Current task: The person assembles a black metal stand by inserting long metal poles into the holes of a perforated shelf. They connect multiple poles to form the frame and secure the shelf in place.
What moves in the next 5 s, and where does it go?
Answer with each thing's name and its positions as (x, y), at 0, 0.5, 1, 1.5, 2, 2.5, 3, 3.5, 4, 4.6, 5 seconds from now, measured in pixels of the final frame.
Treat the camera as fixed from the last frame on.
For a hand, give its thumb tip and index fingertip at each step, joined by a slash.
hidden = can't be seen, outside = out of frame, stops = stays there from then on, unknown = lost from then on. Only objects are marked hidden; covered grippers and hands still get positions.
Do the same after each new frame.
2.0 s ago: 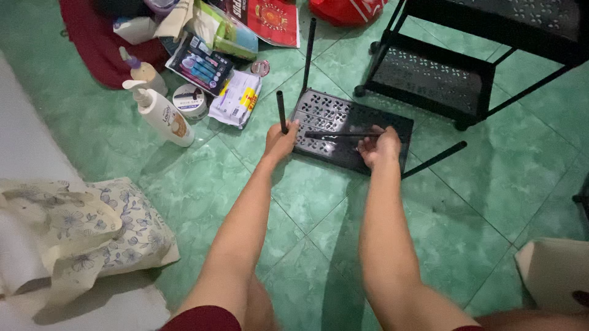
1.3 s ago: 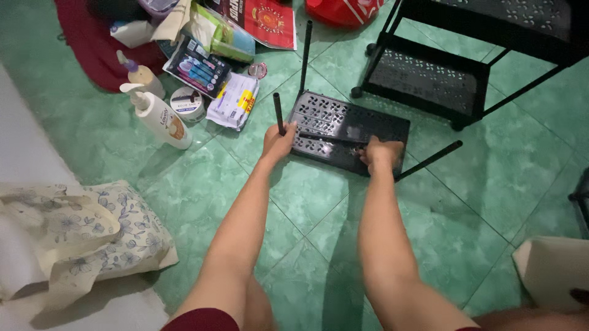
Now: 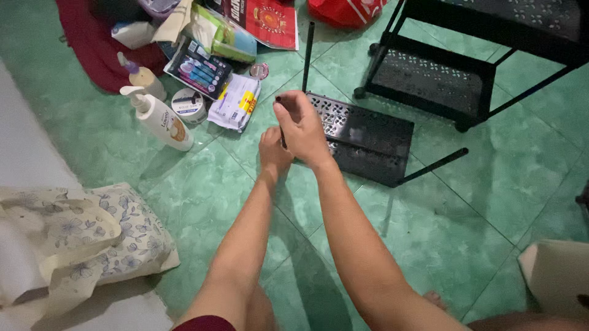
black metal pole: (281, 124) (286, 120) (289, 128) (345, 109) (389, 112) (405, 104) (425, 107) (369, 92) (331, 109) (322, 108) (322, 104)
left hand: (292, 139)/(287, 133) (297, 146)/(290, 135) (300, 152)/(296, 143) (300, 147)/(299, 140) (322, 102)/(326, 121) (331, 100)/(325, 121) (333, 99)/(331, 120) (299, 87)/(302, 109) (302, 89)/(312, 115) (285, 82)/(295, 110) (267, 74)/(278, 105)
right hand: (276, 109)/(278, 98) (274, 107)/(278, 115) (273, 102)/(286, 121) (389, 39)/(376, 63) (461, 88)/(453, 100) (534, 78)/(500, 95) (582, 85)/(533, 108) (468, 51)/(430, 72) (355, 92)/(332, 105) (342, 101)/(320, 102) (353, 97)/(324, 93)

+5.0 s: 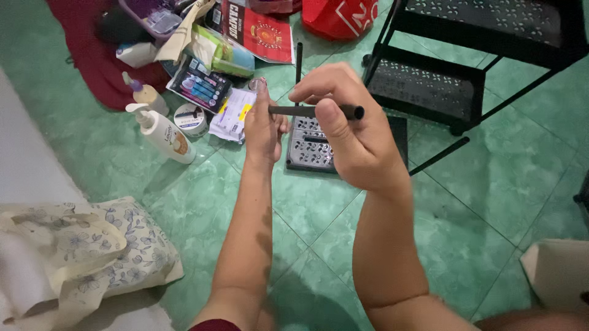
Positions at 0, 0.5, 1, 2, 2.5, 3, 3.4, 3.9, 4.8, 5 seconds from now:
black metal pole: (306, 111) (311, 107) (332, 108) (340, 119) (360, 127) (402, 114) (378, 113) (350, 119) (368, 115) (358, 123)
left hand: (257, 87)/(269, 114) (257, 88)/(265, 113) (278, 102)/(285, 114) (340, 136)/(340, 136) (318, 160)/(322, 154) (311, 132)/(314, 135) (296, 122)/(300, 137) (297, 117)/(298, 140) (308, 121)/(313, 136) (321, 149)/(328, 130)
right hand: (324, 102)/(301, 100) (338, 95)/(310, 92) (379, 80)/(342, 78) (338, 85)/(323, 104) (466, 85)/(385, 115) (541, 87)/(480, 92) (522, 92)/(433, 101) (473, 99)/(377, 114) (486, 95)/(401, 107) (422, 77)/(369, 96)

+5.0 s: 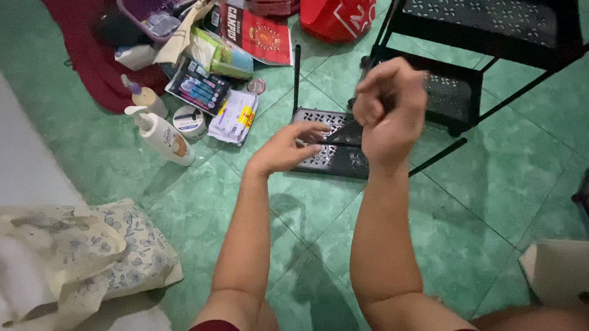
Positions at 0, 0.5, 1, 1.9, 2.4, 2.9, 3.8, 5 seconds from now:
black metal pole: (357, 122) (340, 117) (324, 122) (314, 120) (305, 121) (298, 130) (287, 138) (284, 141)
left hand: (320, 149)/(327, 130) (328, 138)/(329, 119) (324, 141)/(321, 126) (304, 148)/(308, 140) (298, 148)/(297, 141) (292, 156)/(292, 149) (289, 158)/(285, 153) (288, 160)/(286, 156)
right hand: (420, 76)/(368, 96) (343, 88)/(320, 97) (334, 81)/(314, 73) (318, 91)/(309, 93) (307, 98)/(304, 95) (292, 108)/(289, 106) (276, 120)/(273, 118) (272, 128)/(274, 132)

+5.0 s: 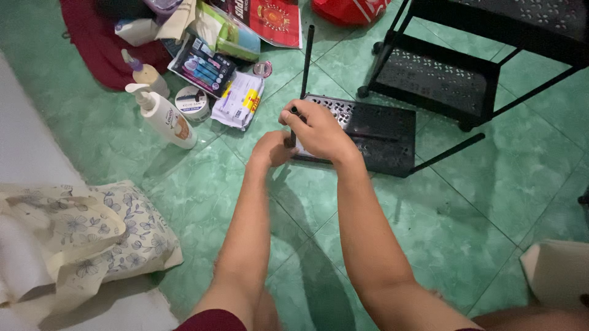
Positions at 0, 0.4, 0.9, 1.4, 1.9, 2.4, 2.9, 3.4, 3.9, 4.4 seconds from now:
black metal pole: (294, 131) (295, 130) (295, 126) (296, 112) hidden hidden hidden (296, 126) (293, 129) (299, 126)
left hand: (296, 150)/(293, 146) (296, 151)/(292, 146) (302, 139)/(298, 135) (312, 121)/(309, 113) (317, 125)/(308, 111) (318, 127)/(306, 110) (309, 141)/(304, 132) (300, 147)/(291, 133) (303, 150)/(298, 139) (308, 151)/(299, 139)
right hand: (284, 116)/(285, 121) (286, 114)/(286, 116) (288, 112)/(287, 117) (286, 111)/(287, 115) (287, 88)/(277, 98) (289, 85)/(282, 95) (289, 85)/(281, 94) (282, 100)/(282, 116) (276, 96)/(283, 122) (302, 78)/(298, 109)

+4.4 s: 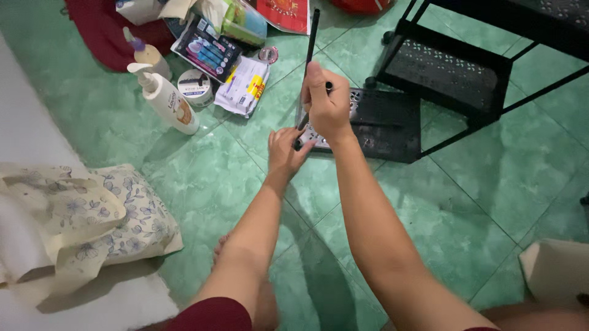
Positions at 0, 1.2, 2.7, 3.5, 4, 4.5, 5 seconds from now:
black metal pole: (308, 116) (308, 126) (301, 122) (298, 123) (301, 118) (303, 111) (302, 118)
right hand: (314, 65)/(307, 98) (314, 79)/(308, 107) (289, 87)/(290, 113) (286, 89)/(289, 114) (292, 103)/(292, 109) (294, 84)/(298, 107) (291, 91)/(301, 114)

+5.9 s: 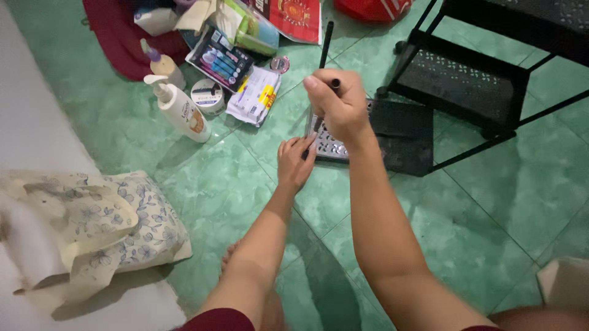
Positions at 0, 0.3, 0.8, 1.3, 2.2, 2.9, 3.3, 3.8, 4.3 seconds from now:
black metal pole: (318, 122) (327, 118) (419, 111) (503, 138) (502, 107) (441, 102) (463, 95) (380, 107) (368, 114)
black perforated shelf with attached poles: (372, 134) (371, 132) (388, 145) stops
left hand: (315, 147)/(314, 135) (315, 145)/(313, 135) (362, 108)/(371, 101) (397, 140)/(405, 122) (408, 133)/(413, 103) (412, 116)/(407, 99) (349, 87)/(351, 101) (331, 96)/(331, 117) (331, 96)/(343, 111)
right hand: (311, 83)/(323, 105) (316, 90)/(335, 105) (387, 99)/(413, 109) (523, 122)/(537, 137) outside/(578, 75) (511, 83)/(462, 84) (531, 67)/(464, 82) (424, 110)/(393, 106) (399, 147)/(397, 122)

